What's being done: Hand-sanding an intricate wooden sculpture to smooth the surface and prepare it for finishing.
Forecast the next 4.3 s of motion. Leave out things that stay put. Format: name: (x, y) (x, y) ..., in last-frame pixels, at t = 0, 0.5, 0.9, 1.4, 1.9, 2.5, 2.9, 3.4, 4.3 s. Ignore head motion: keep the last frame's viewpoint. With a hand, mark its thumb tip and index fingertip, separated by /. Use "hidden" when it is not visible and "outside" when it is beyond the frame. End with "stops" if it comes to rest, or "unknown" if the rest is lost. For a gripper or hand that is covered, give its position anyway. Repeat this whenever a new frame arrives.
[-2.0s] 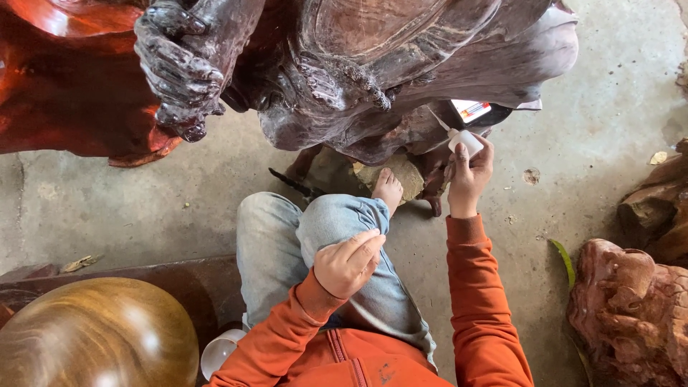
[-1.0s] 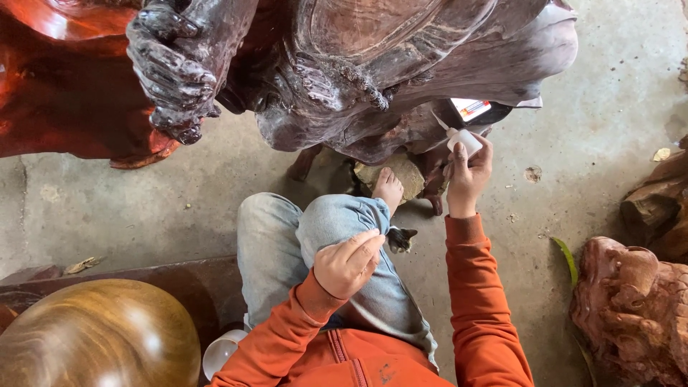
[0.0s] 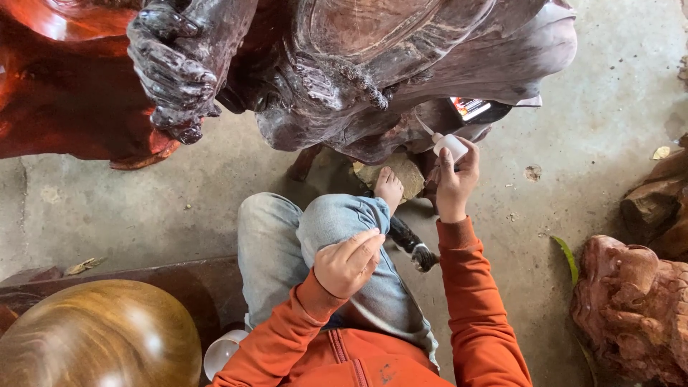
small white glue bottle with nozzle: (450, 147) (450, 147) (451, 148) (449, 149) (385, 246) (246, 289) (210, 296) (215, 309) (224, 314)
folded blue-grey sandpaper: hidden hidden hidden hidden hidden (304, 317) (306, 314) (304, 311) (298, 304)
left hand: (373, 242)/(385, 234) (372, 242)/(385, 234) (373, 241)/(385, 234) (374, 241)/(385, 235) (362, 280)/(355, 246) (254, 303)/(238, 283) (219, 292)/(203, 295) (215, 307)/(208, 306) (310, 321)/(279, 247)
right hand: (449, 149)/(459, 138) (449, 149)/(460, 138) (449, 148)/(458, 137) (448, 150)/(458, 139) (396, 248)/(378, 240) (293, 300)/(271, 293) (291, 301)/(279, 296) (289, 304)/(277, 300) (301, 318)/(293, 295)

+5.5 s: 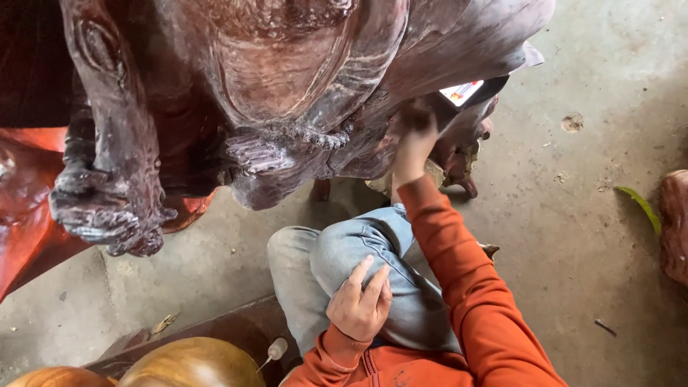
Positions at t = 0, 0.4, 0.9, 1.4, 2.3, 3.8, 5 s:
folded blue-grey sandpaper: hidden (386, 130) (363, 179) (376, 169) (402, 150) (366, 217) (389, 192)
small worn sandpaper strip: hidden hidden hidden (343, 258) hidden (349, 220) (358, 216)
left hand: (380, 276)/(385, 263) (382, 274)/(387, 262) (373, 276)/(365, 257) (350, 262)/(351, 258) (376, 232)/(368, 211) (353, 214)/(350, 214) (348, 219)/(346, 219)
right hand: (403, 117)/(407, 111) (391, 127)/(395, 123) (367, 181)/(367, 181) (368, 242)/(360, 231) (405, 148)/(409, 147) (357, 221)/(354, 204) (386, 175)/(384, 177)

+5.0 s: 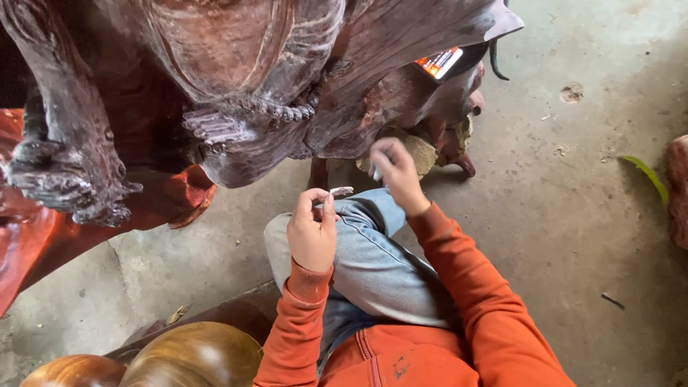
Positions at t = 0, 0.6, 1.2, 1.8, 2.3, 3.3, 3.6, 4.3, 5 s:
folded blue-grey sandpaper: (376, 170) (366, 120) (364, 125) (366, 118) (376, 116) (367, 123) stops
small worn sandpaper strip: (341, 192) (348, 186) (349, 187) (351, 186) (350, 189) (352, 188) stops
left hand: (330, 196)/(330, 196) (337, 191)/(336, 192) (338, 192)/(337, 192) (341, 192)/(338, 191) (340, 192)/(338, 192) (343, 193)/(339, 193) stops
right hand: (373, 154)/(371, 156) (366, 104)/(370, 108) (375, 100)/(376, 107) (375, 99)/(378, 108) (393, 92)/(397, 92) (380, 106)/(376, 109) (378, 102)/(376, 108) stops

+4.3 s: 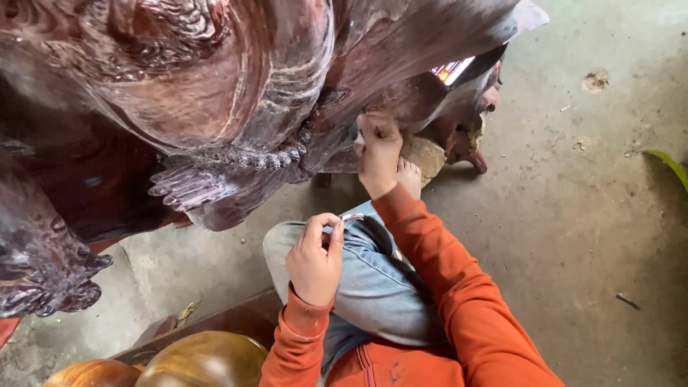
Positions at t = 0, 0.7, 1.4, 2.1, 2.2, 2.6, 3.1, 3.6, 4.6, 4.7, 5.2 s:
folded blue-grey sandpaper: (360, 134) (365, 130) (383, 123) (371, 122) (371, 119) (381, 116) (375, 120) (385, 100) (391, 96) (376, 114) (378, 109)
right hand: (371, 109)/(372, 121) (376, 104)/(374, 114) (380, 117)/(379, 116) (374, 109)/(376, 110) (377, 108)/(376, 111) (380, 109)/(381, 109) (378, 110)/(380, 109) (388, 95)/(385, 97) (391, 94)/(394, 92) (382, 103)/(382, 106) (383, 97)/(386, 103)

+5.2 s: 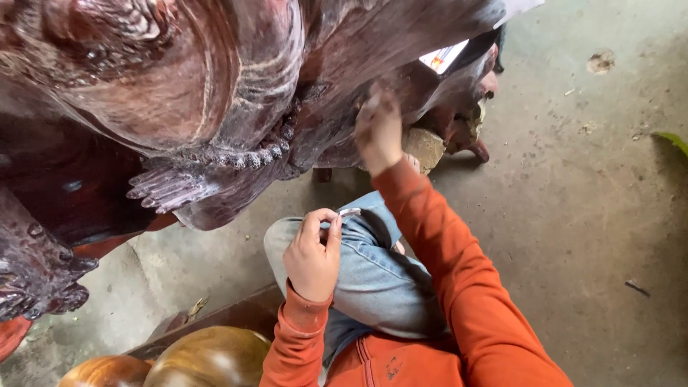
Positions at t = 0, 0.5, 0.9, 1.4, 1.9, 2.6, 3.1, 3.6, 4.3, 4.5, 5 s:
folded blue-grey sandpaper: (371, 103) (370, 109) (357, 123) (367, 139) (389, 158) (373, 281) (358, 344) (327, 309) (339, 296) (332, 282) (336, 262)
small worn sandpaper strip: (348, 212) (348, 212) (346, 213) (342, 213) (334, 215) (362, 254) hidden hidden hidden hidden hidden
left hand: (338, 220)/(334, 220) (337, 222)/(334, 221) (336, 220)/(334, 220) (332, 218)/(329, 218) (331, 220)/(327, 224) (355, 269)/(363, 256) (345, 312)/(359, 301) (325, 280)/(329, 270) (336, 269)/(331, 259) (321, 265)/(320, 258) (334, 261)/(332, 257)
right hand: (376, 91)/(379, 97) (375, 101)/(379, 103) (366, 108)/(369, 110) (376, 120)/(378, 122) (385, 143)/(385, 137) (365, 254)/(364, 249) (340, 339)/(341, 344) (316, 339)/(302, 332) (323, 330)/(332, 305) (323, 307)/(328, 289) (330, 276)/(338, 271)

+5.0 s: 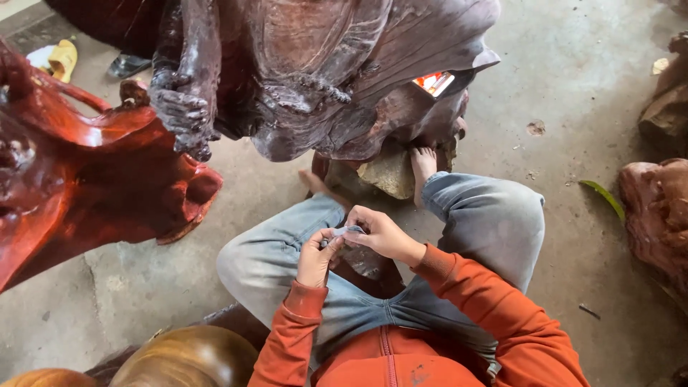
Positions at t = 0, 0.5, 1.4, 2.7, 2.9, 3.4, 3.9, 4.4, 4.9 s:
folded blue-grey sandpaper: (346, 232) (343, 234) (389, 110) (391, 114) (393, 112) (389, 116) (393, 116) (377, 121) (370, 125)
left hand: (341, 238)/(338, 238) (340, 236)/(337, 240) (260, 215)/(257, 209) (237, 236)/(240, 238) (236, 237)/(238, 240) (236, 238)/(239, 240) (234, 240)/(237, 242) stops
right hand: (345, 235)/(352, 231) (341, 236)/(342, 226) (396, 100)/(393, 105) (395, 104)/(394, 109) (398, 107)/(400, 109) (391, 106)/(391, 107) (393, 106)/(396, 106) (382, 130)/(395, 99) (374, 127)/(388, 100)

